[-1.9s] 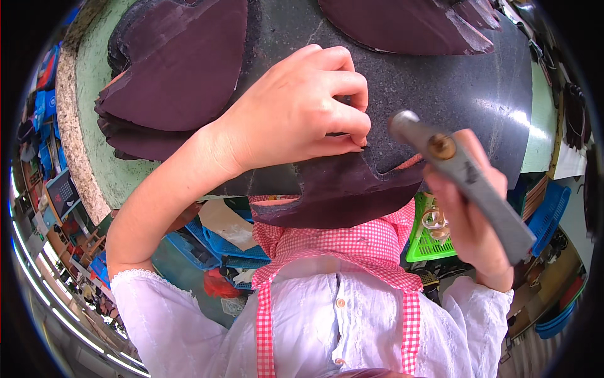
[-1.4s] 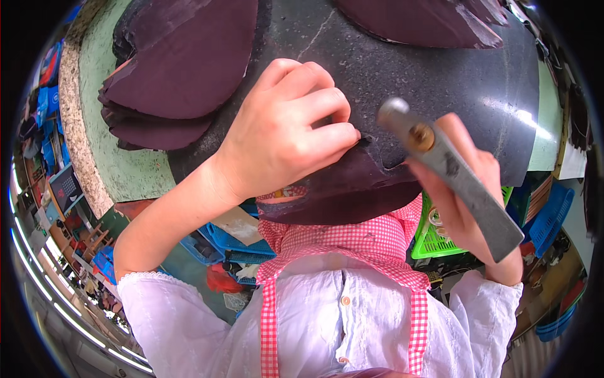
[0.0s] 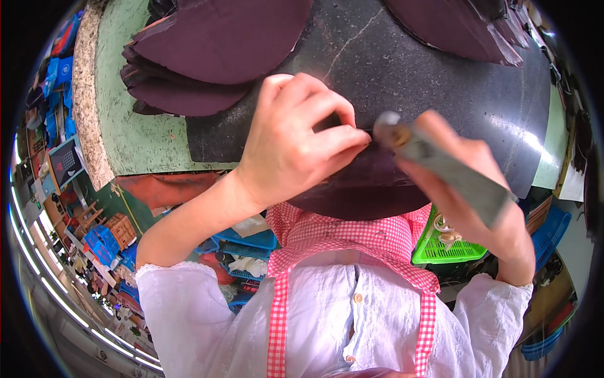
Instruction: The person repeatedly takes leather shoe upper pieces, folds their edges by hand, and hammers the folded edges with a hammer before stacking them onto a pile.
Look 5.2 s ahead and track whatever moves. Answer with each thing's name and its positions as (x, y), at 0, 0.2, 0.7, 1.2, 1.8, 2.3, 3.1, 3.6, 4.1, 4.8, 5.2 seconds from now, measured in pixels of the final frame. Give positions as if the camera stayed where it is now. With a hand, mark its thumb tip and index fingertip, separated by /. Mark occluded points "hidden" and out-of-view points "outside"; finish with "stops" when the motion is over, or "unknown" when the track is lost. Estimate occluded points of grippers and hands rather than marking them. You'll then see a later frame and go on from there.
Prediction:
metal hammer with wooden handle: (436, 163) (447, 148) (437, 182) (430, 147) (421, 146) (488, 143) (470, 145) (457, 148) (461, 137) (504, 26) (514, 57)
maroon leather shoe upper: (363, 184) (365, 180) (368, 185) (365, 182) (360, 183) (380, 172) (378, 178) (374, 177) (389, 177) (236, 13) (236, 13)
maroon leather shoe upper: (448, 26) (448, 26) (448, 26) (448, 26) (448, 26) (448, 26) (448, 26) (448, 26) (448, 26) (421, 27) (433, 83)
left hand: (344, 147)/(357, 134) (342, 144)/(353, 128) (347, 148)/(371, 134) (344, 146)/(358, 135) (327, 149)/(337, 134) (370, 123)/(372, 111) (379, 120)/(390, 111) (367, 122)/(382, 107) (375, 146)/(387, 103) outside (462, 50)/(454, 10)
right hand: (406, 163)/(413, 152) (421, 158)/(420, 136) (412, 183)/(429, 172) (403, 159)/(412, 144) (396, 159)/(399, 140) (453, 160)/(451, 106) (439, 151)/(448, 142) (429, 149)/(438, 135) (432, 147)/(444, 126) (470, 7)/outside (486, 45)/(489, 37)

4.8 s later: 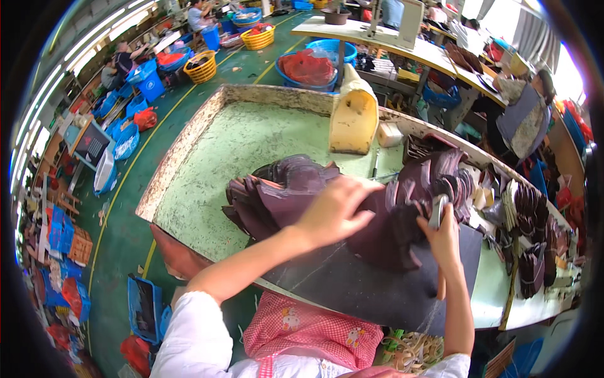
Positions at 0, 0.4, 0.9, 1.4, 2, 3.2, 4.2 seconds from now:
metal hammer with wooden handle: (440, 227) (438, 246) (476, 221) (378, 318) (381, 305) (386, 289) (368, 292)
maroon leather shoe upper: hidden hidden (364, 324) (332, 325) (333, 327) (341, 324) (339, 322)
maroon leather shoe upper: (389, 236) (384, 268) (410, 238) stops
left hand: (368, 215)/(376, 183) (403, 249)/(404, 227) (381, 296)/(388, 288) (354, 285)/(359, 281) (342, 287)/(349, 283) (328, 293)/(335, 286) (313, 298)/(321, 292)
right hand: (421, 220)/(437, 209) (421, 244)/(425, 238) (466, 220)/(469, 219) (361, 323)/(371, 313) (369, 302)/(378, 294) (364, 293)/(374, 286) (351, 299)/(359, 290)

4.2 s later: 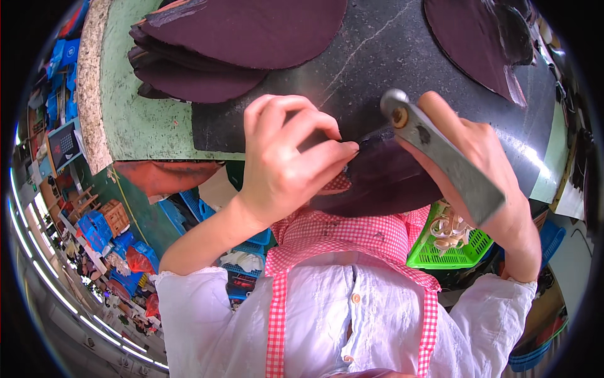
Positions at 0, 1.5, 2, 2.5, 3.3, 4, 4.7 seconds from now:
metal hammer with wooden handle: (436, 148) (474, 149) (473, 150) (511, 108) (501, 134) (449, 198) (483, 162)
maroon leather shoe upper: (382, 178) (388, 177) (386, 177) (391, 190) (271, 28) stops
maroon leather shoe upper: (477, 45) (477, 45) (477, 45) (477, 45) (411, 170) (373, 182) (382, 182)
left hand: (334, 156)/(345, 147) (382, 120)/(391, 110) (382, 129)/(388, 120) (385, 149)/(413, 128) (447, 174)/(456, 105) (401, 133)/(407, 123) (377, 130)/(396, 121)
right hand: (405, 160)/(418, 143) (441, 156)/(451, 141) (440, 150)/(452, 137) (485, 102)/(488, 87) (456, 171)/(461, 130) (423, 204)/(438, 185) (442, 157)/(451, 144)

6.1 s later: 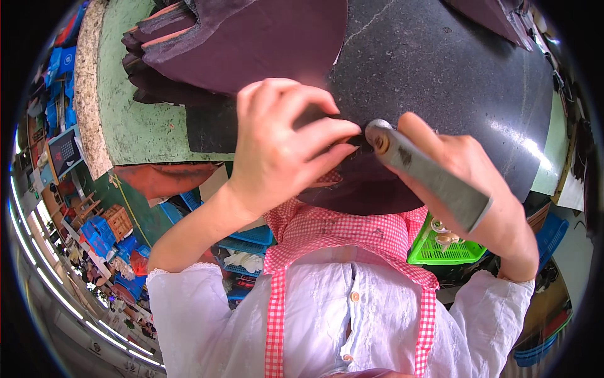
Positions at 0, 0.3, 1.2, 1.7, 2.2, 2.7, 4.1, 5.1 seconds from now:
metal hammer with wooden handle: (422, 167) (421, 162) (495, 148) (474, 132) (462, 139) (465, 122) (519, 19) (450, 192)
maroon leather shoe upper: (363, 184) (366, 184) (384, 172) (383, 169) (384, 177) (383, 173) (228, 31) (228, 31)
maroon leather shoe upper: (491, 19) (491, 19) (491, 19) (491, 19) (491, 19) (491, 19) outside (381, 177)
left hand: (335, 146)/(339, 134) (329, 150)/(337, 137) (374, 116)/(397, 104) (374, 112)/(387, 102) (369, 119)/(379, 110) (368, 123)/(375, 108) unknown
right hand: (400, 161)/(407, 141) (398, 164)/(401, 142) (460, 151)/(467, 142) (441, 135)/(451, 126) (430, 130)/(439, 117) (434, 124)/(438, 114) unknown

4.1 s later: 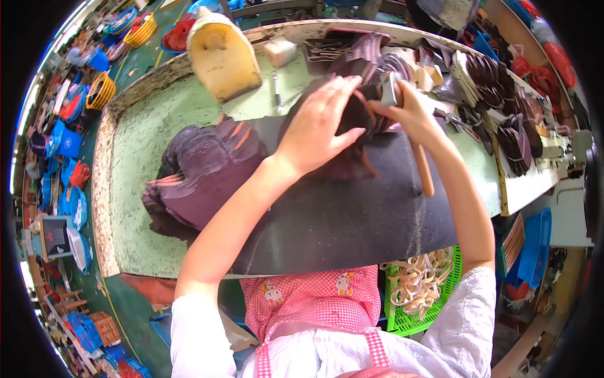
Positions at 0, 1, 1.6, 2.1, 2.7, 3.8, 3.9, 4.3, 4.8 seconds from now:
metal hammer with wooden handle: (401, 112) (366, 270) (366, 254) (356, 242) (351, 250) (379, 256) (379, 256) (378, 256) (373, 243)
maroon leather shoe upper: (342, 128) (316, 273) (316, 270) (316, 269) (315, 271) (321, 267) stops
left hand: (357, 133)/(362, 85) (316, 237)/(322, 229) (310, 238)/(315, 231) (300, 250)/(305, 243) (293, 257)/(297, 247) (318, 231)/(314, 226) (318, 233)/(314, 228) (313, 233)/(314, 229) (304, 238)/(314, 232)
right hand: (376, 106)/(388, 88) (347, 281)/(357, 266) (348, 256)/(353, 244) (338, 252)/(341, 239) (333, 264)/(334, 248) (359, 263)/(365, 256) (360, 262)/(366, 257) (357, 264)/(367, 257) (355, 246)/(358, 235)

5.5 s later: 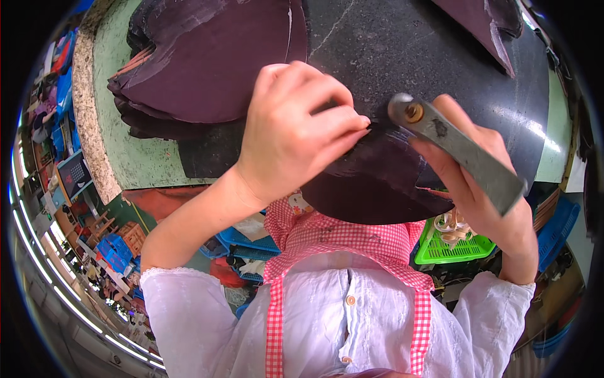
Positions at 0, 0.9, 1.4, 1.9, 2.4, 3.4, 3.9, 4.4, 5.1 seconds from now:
metal hammer with wooden handle: (450, 142) (441, 134) (545, 53) (511, 94) (516, 86) (454, 234) (477, 187) (460, 172) (449, 176)
maroon leather shoe upper: (370, 180) (380, 180) (214, 51) stops
maroon leather shoe upper: (479, 26) (479, 26) outside (427, 132) (438, 80) (426, 69) stops
maroon leather shoe upper: hidden hidden hidden hidden (430, 176) (378, 193) (382, 194) (381, 195) (382, 199)
left hand: (347, 135)/(359, 121) (350, 157)/(365, 114) (214, 12)/outside (435, 97)/(422, 51) (415, 139)/(417, 125) (382, 152)/(386, 141) (369, 142)/(386, 136) (362, 154)/(372, 147) (348, 161)/(360, 147)
right hand: (414, 155)/(423, 137) (412, 142)/(413, 125) (512, 29)/(521, 31) (472, 101)/(475, 72) (477, 85)/(481, 74) (438, 231)/(440, 208) (432, 189)/(446, 169) (426, 174)/(442, 161) (417, 183)/(427, 167)

